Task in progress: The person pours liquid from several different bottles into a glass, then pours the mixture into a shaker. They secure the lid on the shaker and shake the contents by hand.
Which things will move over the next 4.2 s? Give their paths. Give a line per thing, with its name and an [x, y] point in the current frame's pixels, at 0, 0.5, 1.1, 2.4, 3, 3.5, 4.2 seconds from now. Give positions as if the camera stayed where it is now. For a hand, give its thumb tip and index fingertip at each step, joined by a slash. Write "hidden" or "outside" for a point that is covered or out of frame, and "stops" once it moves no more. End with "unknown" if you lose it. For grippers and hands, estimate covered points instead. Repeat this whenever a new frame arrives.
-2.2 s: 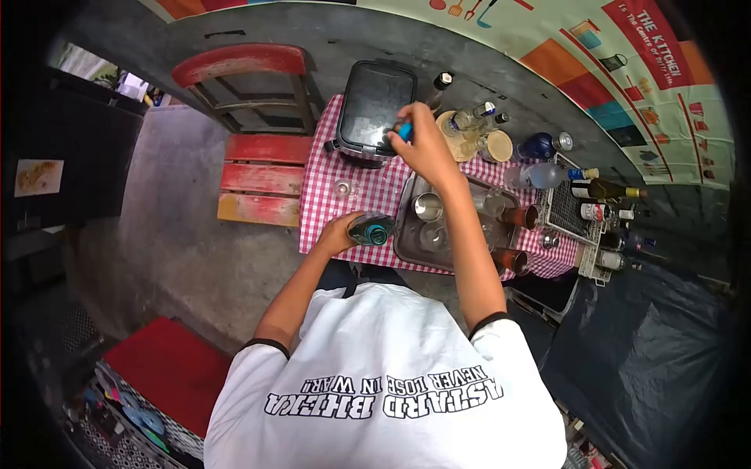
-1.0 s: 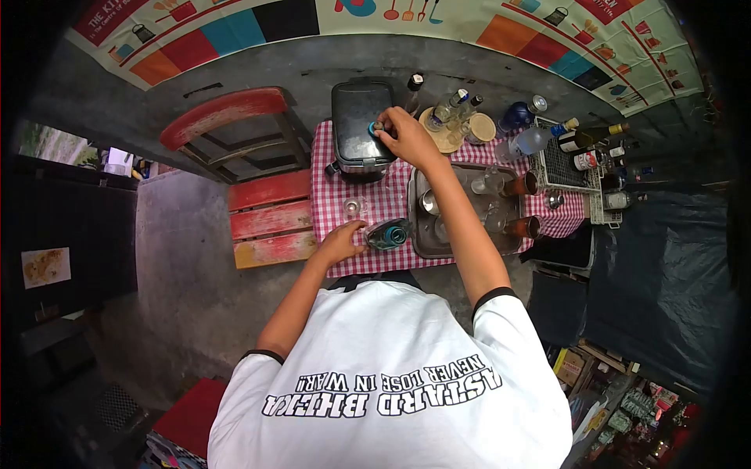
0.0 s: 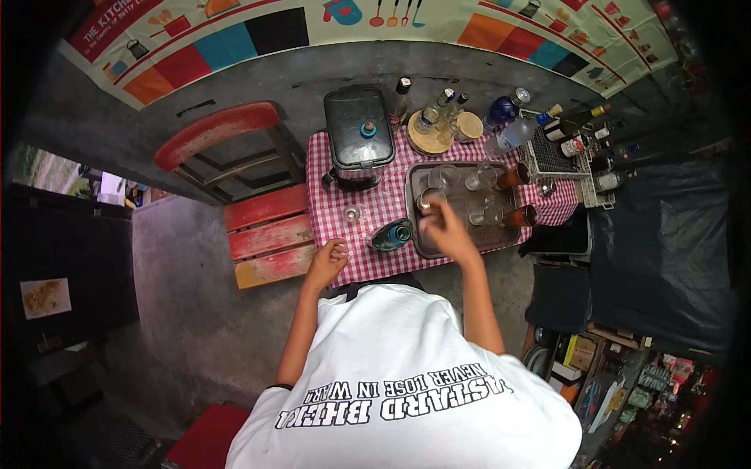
green Singleton whisky bottle: [390, 236] [390, 236] [389, 234] [496, 245] [521, 252] [526, 255] [513, 255]
clear shot glass: [352, 215] [352, 215] [351, 216] [412, 227] [461, 235] [468, 241] [458, 241]
left hand: [348, 259]/[343, 243] [371, 258]/[363, 224] [356, 225]/[347, 204] [415, 242]/[417, 209] [459, 249]/[459, 220] [465, 251]/[465, 225] [459, 250]/[453, 227]
right hand: [421, 227]/[427, 203] [387, 247]/[395, 205] [381, 229]/[387, 224] [444, 245]/[458, 226] [475, 262]/[490, 240] [482, 265]/[497, 246] [471, 263]/[482, 245]

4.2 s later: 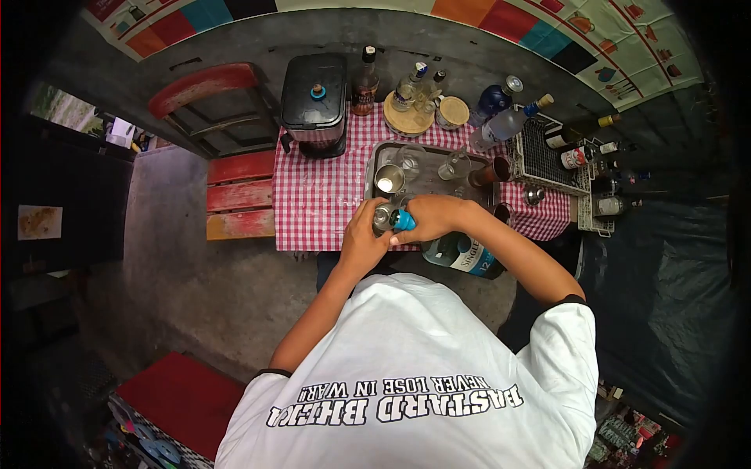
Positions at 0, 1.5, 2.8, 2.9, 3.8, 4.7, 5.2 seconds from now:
green Singleton whisky bottle: [455, 250] [450, 255] [436, 253] [436, 253] [404, 237] [304, 175] [311, 176]
clear shot glass: [384, 217] [373, 222] [352, 190] [351, 189] [297, 165] [187, 194] [213, 179]
left hand: [388, 230]/[384, 202] [383, 234]/[378, 210] [367, 214]/[369, 188] [366, 213]/[369, 187] [336, 201]/[336, 170] [244, 213]/[233, 187] [259, 207]/[249, 181]
right hand: [396, 246]/[421, 231] [382, 251]/[415, 237] [367, 229]/[404, 223] [366, 228]/[403, 222] [343, 210]/[376, 202] [281, 167]/[293, 165] [293, 180]/[310, 146]

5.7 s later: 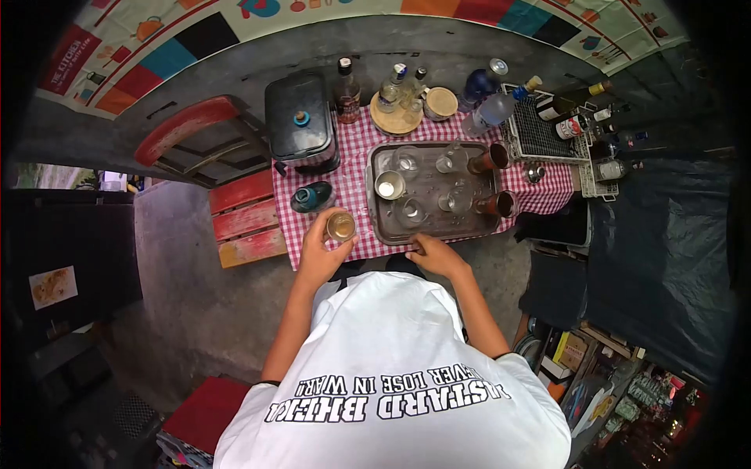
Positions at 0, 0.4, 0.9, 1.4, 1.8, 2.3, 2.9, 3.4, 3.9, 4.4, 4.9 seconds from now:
clear shot glass: [339, 226] [377, 207] [379, 192] [391, 180] [392, 200] [327, 211] [250, 201] [242, 217] [257, 213] [283, 196] [281, 193]
left hand: [357, 239]/[345, 211] [390, 214]/[372, 195] [390, 201]/[372, 182] [395, 192]/[385, 168] [405, 212]/[386, 185] [334, 221]/[315, 199] [265, 210]/[248, 178] [256, 226]/[245, 201] [270, 221]/[257, 199] [295, 199]/[278, 183] [294, 198]/[276, 180]
right hand: [406, 256]/[411, 241] [444, 269]/[448, 260] [461, 261]/[465, 259] [460, 258]/[461, 258] [453, 259]/[453, 256] [394, 242]/[393, 232] [313, 216]/[323, 165] [305, 221]/[315, 176] [317, 215]/[316, 188] [318, 226]/[309, 186] [314, 229]/[313, 207]

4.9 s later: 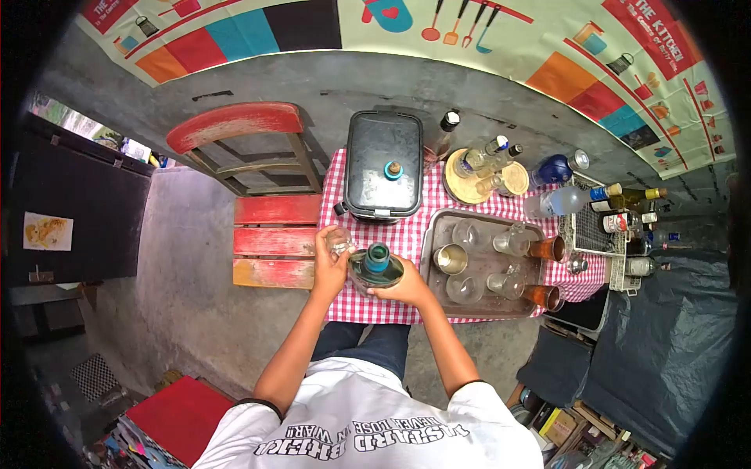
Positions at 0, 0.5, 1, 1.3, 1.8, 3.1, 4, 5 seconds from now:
green Singleton whisky bottle: [375, 269] [448, 283] [526, 310] [536, 310] [534, 311] [520, 320] [477, 324] [372, 248]
clear shot glass: [338, 242] [398, 246] [444, 279] [454, 295] [448, 298] [422, 294] [380, 291] [289, 298]
left hand: [351, 251]/[336, 226] [412, 265]/[392, 222] [450, 298]/[446, 258] [463, 308]/[457, 273] [453, 309]/[453, 279] [433, 308]/[426, 275] [402, 308]/[384, 271] [312, 311]/[284, 280]
right hand: [369, 293]/[372, 268] [455, 314]/[449, 259] [532, 339]/[513, 299] [542, 336]/[522, 300] [542, 334]/[524, 301] [522, 341]/[513, 306] [478, 352]/[467, 302] [359, 267]/[374, 243]

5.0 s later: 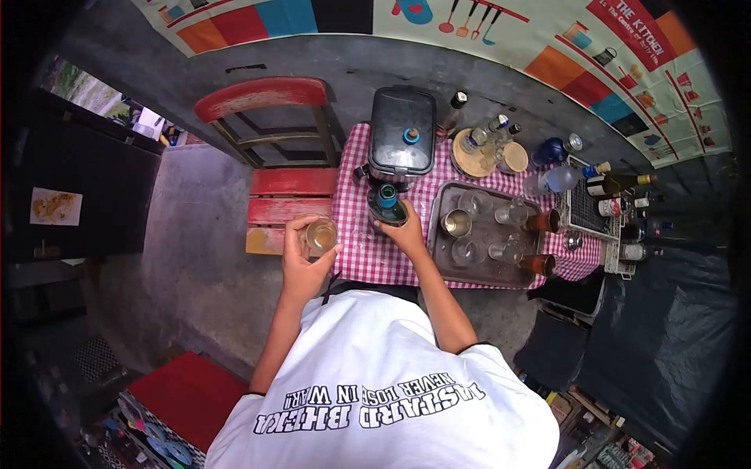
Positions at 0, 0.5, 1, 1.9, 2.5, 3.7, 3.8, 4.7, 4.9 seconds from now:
green Singleton whisky bottle: [387, 208] [389, 221] [385, 219] [385, 219] [385, 219] [385, 219] [386, 216] [392, 214] [401, 228]
clear shot glass: [319, 236] [357, 240] [433, 248] [457, 226] [469, 229] [341, 261] [332, 257] [320, 224] [345, 227]
left hand: [339, 249]/[316, 218] [376, 253]/[355, 221] [443, 263]/[436, 232] [459, 236]/[456, 213] [473, 240]/[470, 214] [359, 273]/[341, 240] [349, 270]/[332, 236] [335, 244]/[325, 205] [358, 249]/[353, 204]
right hand: [375, 223]/[389, 203] [387, 239]/[399, 209] [434, 287]/[438, 271] [475, 313]/[476, 312] [483, 304]/[482, 302] [379, 237]/[382, 197] [373, 231]/[378, 204] [370, 206]/[385, 210] [380, 243]/[391, 232]

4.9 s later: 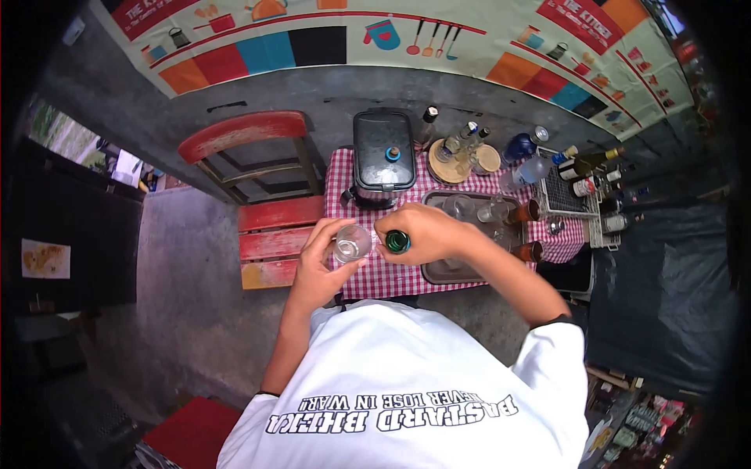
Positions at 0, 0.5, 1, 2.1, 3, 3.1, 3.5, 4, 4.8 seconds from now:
green Singleton whisky bottle: [397, 239] [514, 203] [557, 195] [558, 185] [550, 192] [549, 191] [548, 195] [550, 199] [475, 224]
clear shot glass: [351, 244] [441, 250] [502, 251] [492, 232] [470, 231] [468, 230] [465, 231] [465, 234] [445, 240]
left hand: [365, 262]/[355, 221] [452, 270]/[449, 227] [509, 266]/[510, 227] [498, 244]/[496, 210] [478, 244]/[472, 211] [475, 243]/[470, 211] [469, 244]/[465, 212] [472, 248]/[467, 216] [456, 260]/[447, 215]
right hand: [384, 253]/[392, 242] [471, 255]/[470, 241] [524, 253]/[514, 236] [512, 233]/[508, 220] [491, 235]/[488, 221] [490, 235]/[487, 222] [485, 235]/[483, 223] [487, 241]/[484, 227] [480, 251]/[479, 236]

